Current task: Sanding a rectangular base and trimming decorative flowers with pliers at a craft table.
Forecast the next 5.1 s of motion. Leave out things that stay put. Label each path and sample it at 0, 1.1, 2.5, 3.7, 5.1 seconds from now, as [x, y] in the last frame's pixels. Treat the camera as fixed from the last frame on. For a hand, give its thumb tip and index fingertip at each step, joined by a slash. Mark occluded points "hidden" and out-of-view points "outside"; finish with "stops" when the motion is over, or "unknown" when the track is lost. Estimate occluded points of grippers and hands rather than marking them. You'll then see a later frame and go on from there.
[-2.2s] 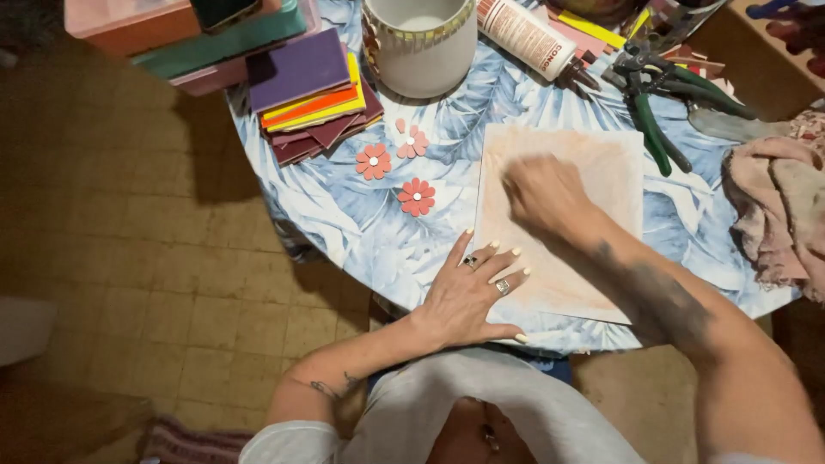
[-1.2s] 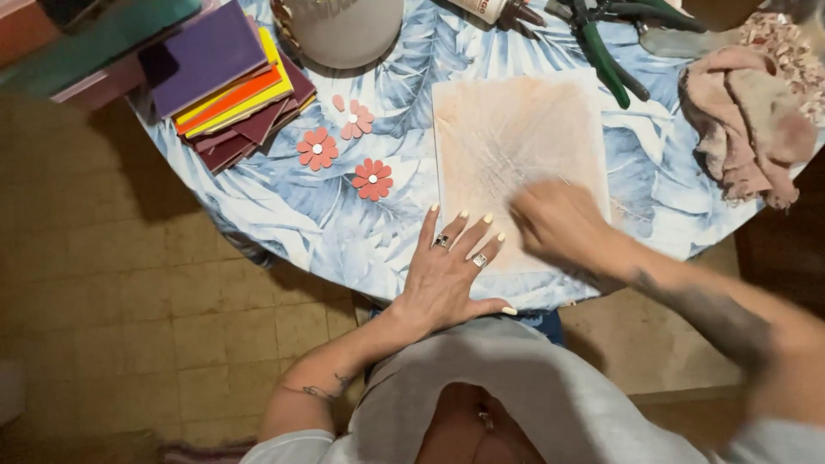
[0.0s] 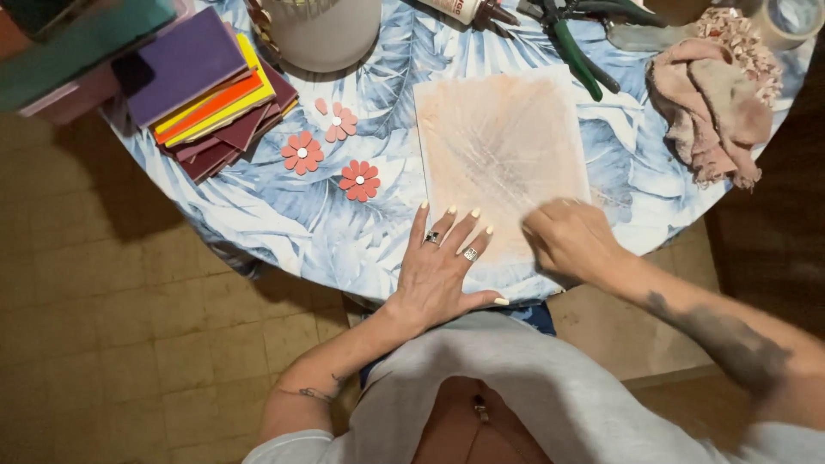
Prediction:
small pink petal-shaped tile piece: hidden [528, 217] hidden [498, 227] hidden
left hand: [502, 298]/[490, 233] [495, 292]/[479, 239] [500, 278]/[487, 235] [502, 237]/[489, 217] [488, 264]/[487, 223]
right hand: [530, 232]/[540, 233] [535, 203]/[535, 232] [552, 226]/[561, 221] [502, 222]/[511, 242] [479, 179]/[488, 177]

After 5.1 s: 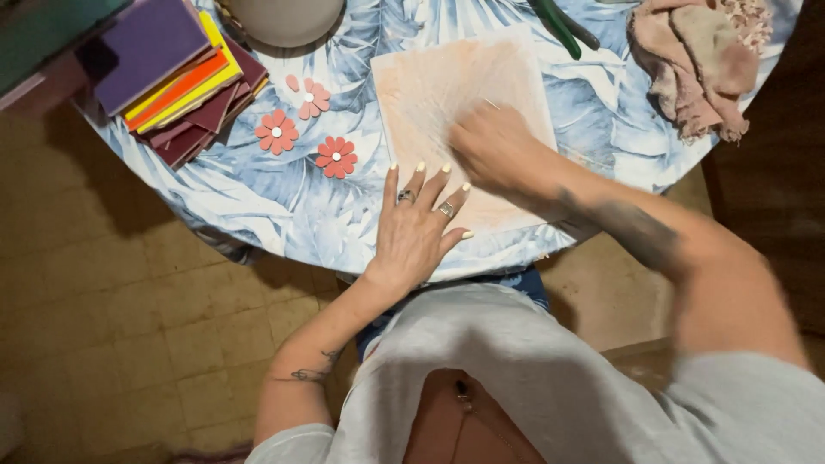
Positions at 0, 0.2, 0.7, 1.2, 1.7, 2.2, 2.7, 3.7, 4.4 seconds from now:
right hand: [455, 146]/[465, 144] [526, 202]/[536, 199] [470, 158]/[473, 156] [411, 116]/[418, 115] [498, 173]/[507, 175] [520, 195]/[530, 200] [428, 117]/[433, 113] [525, 194]/[537, 195] [564, 195]/[567, 191]

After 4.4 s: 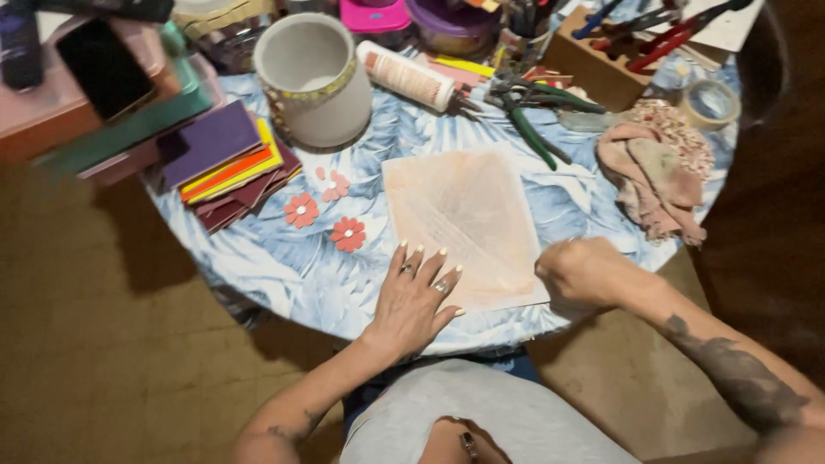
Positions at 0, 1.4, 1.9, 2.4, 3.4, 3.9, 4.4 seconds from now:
left hand: [461, 308]/[459, 270] [461, 242]/[464, 215] [459, 243]/[466, 218] [450, 310]/[453, 283] [457, 333]/[452, 285] [460, 324]/[454, 283] [446, 243]/[443, 218]
right hand: [547, 283]/[550, 280] [468, 225]/[467, 244] [465, 235]/[469, 251] [498, 267]/[508, 268] [421, 219]/[433, 220] [529, 240]/[539, 239] [449, 222]/[460, 246]

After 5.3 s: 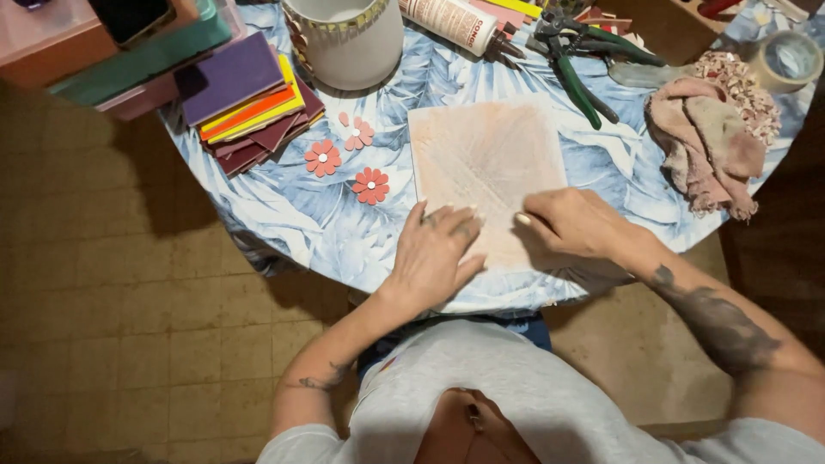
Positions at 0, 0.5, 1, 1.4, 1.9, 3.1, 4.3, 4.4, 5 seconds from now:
small pink petal-shaped tile piece: hidden hidden hidden [484, 188] [484, 196] hidden [513, 196] hidden hidden
left hand: [485, 258]/[481, 225] [475, 281]/[474, 239] [483, 276]/[473, 238] [479, 209]/[479, 180] [484, 210]/[482, 185] [476, 282]/[468, 231] [480, 288]/[472, 231] stops
right hand: [526, 222]/[539, 226] [452, 118]/[461, 121] [559, 193]/[570, 187] [491, 189]/[490, 206] [486, 199]/[484, 209] [446, 124]/[452, 128] [516, 192]/[522, 205] [520, 218]/[528, 222] [434, 140]/[447, 142]

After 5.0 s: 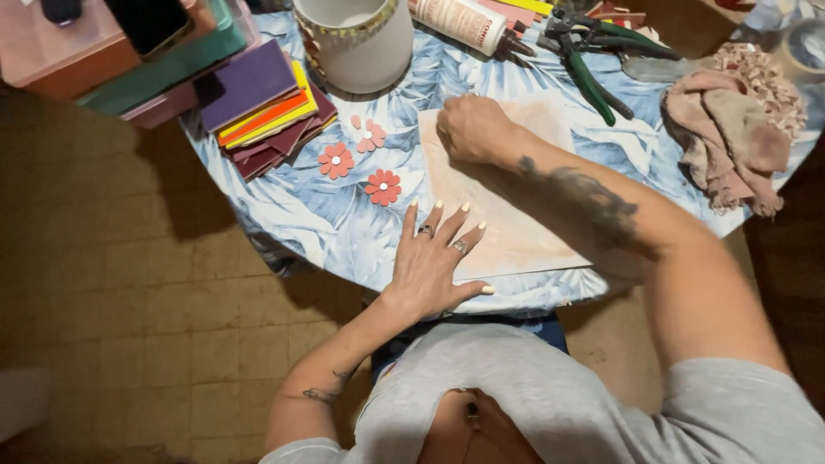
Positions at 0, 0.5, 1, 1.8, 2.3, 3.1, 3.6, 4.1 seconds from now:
small pink petal-shaped tile piece: hidden hidden [510, 196] hidden hidden hidden [498, 209] [499, 223]
left hand: [491, 290]/[482, 228] [490, 250]/[482, 208] [505, 213]/[511, 190] [490, 268]/[480, 227] [482, 271]/[477, 225] [512, 204]/[498, 197] [489, 188]/[505, 207] [493, 233]/[503, 212]
right hand: [444, 139]/[457, 141] [562, 182]/[568, 183] [517, 194]/[528, 210] [544, 235]/[555, 236] [442, 133]/[455, 139] [491, 213]/[482, 224] [497, 216]/[486, 224] [505, 223]/[495, 230]

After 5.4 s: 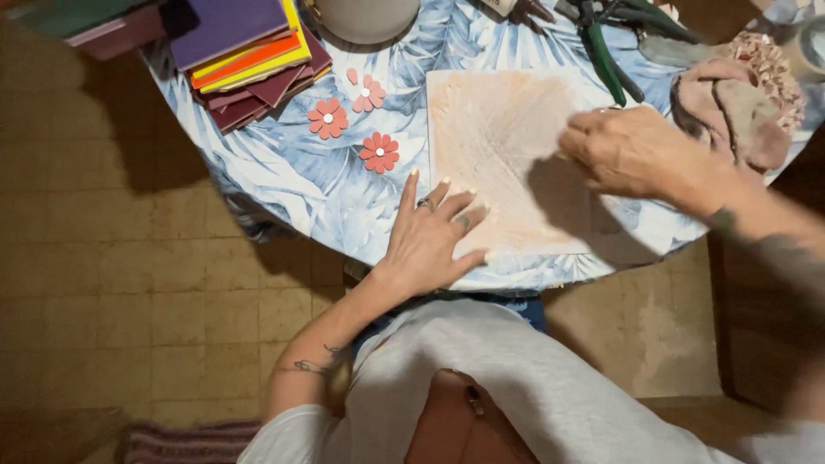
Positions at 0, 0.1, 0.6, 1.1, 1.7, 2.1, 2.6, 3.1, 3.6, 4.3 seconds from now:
small pink petal-shaped tile piece: hidden hidden [488, 178] [485, 184] [473, 190] [474, 195] [485, 196] [486, 198] [483, 199] [481, 140]
left hand: [485, 251]/[483, 208] [483, 222]/[485, 184] [491, 182]/[499, 166] [466, 158]/[489, 181] [454, 165]/[483, 177] [458, 175]/[483, 183] [479, 213]/[483, 188] [475, 211]/[478, 197] [474, 215]/[472, 202] [451, 163]/[449, 140]
right hand: [581, 157]/[588, 162] [536, 160]/[535, 165] [493, 183]/[480, 196] [483, 201]/[475, 193] [477, 212]/[471, 194] [480, 208]/[472, 197] [493, 192]/[500, 182] [488, 200]/[500, 185] [486, 202]/[496, 181] [486, 146]/[486, 135]

